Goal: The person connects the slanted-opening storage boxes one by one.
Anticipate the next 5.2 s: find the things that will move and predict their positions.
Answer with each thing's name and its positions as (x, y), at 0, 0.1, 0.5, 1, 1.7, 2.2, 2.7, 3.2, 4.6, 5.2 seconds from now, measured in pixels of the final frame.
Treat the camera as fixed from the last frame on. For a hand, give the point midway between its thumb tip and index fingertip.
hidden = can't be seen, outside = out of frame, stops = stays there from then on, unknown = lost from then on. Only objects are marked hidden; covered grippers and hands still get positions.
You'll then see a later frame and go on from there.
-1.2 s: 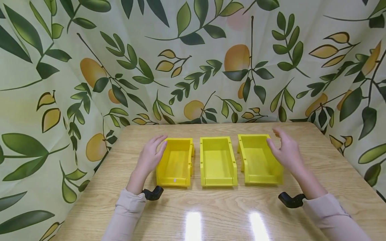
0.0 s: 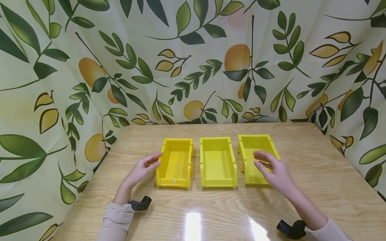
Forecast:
light yellow storage box: (218, 162) (218, 162) (218, 162) (218, 162) (215, 160) (215, 159) (213, 160) (213, 159) (215, 154) (213, 154)
right hand: (257, 159) (255, 162) (246, 168) (241, 170) (233, 166) (233, 164) (231, 166) (232, 166) (236, 158) (234, 157)

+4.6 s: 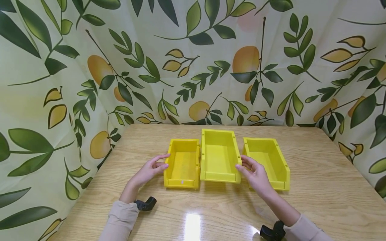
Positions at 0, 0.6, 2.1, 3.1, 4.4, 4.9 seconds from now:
right hand: (241, 161) (239, 160) (237, 146) (208, 140) (191, 141) (192, 141)

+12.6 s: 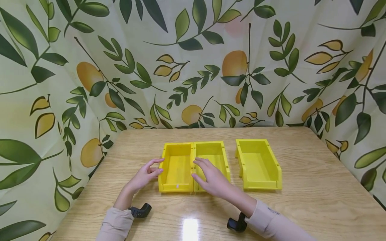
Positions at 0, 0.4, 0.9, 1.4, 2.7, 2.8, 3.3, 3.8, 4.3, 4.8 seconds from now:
right hand: (194, 169) (201, 176) (212, 178) (225, 176) (268, 165) (271, 165) (280, 160) (280, 163) (279, 166) (279, 168)

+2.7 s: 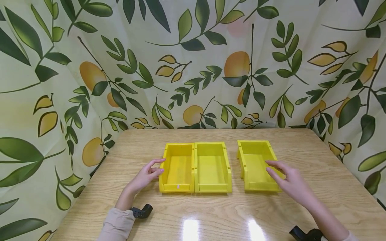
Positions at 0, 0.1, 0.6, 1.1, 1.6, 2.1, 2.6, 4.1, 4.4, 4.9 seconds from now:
light yellow storage box: (260, 165) (260, 165) (260, 165) (260, 165) (260, 165) (260, 165) (259, 165) (256, 158) (254, 157) (253, 156)
right hand: (270, 167) (273, 166) (283, 161) (282, 165) (281, 168) (281, 170) (280, 169) (278, 161) stops

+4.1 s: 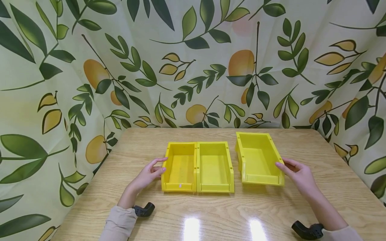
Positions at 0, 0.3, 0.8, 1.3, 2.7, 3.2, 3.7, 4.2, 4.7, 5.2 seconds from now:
right hand: (282, 162) (281, 162) (280, 160) (277, 161) (275, 160) (274, 162) (276, 159) (277, 153) (269, 147) (257, 145)

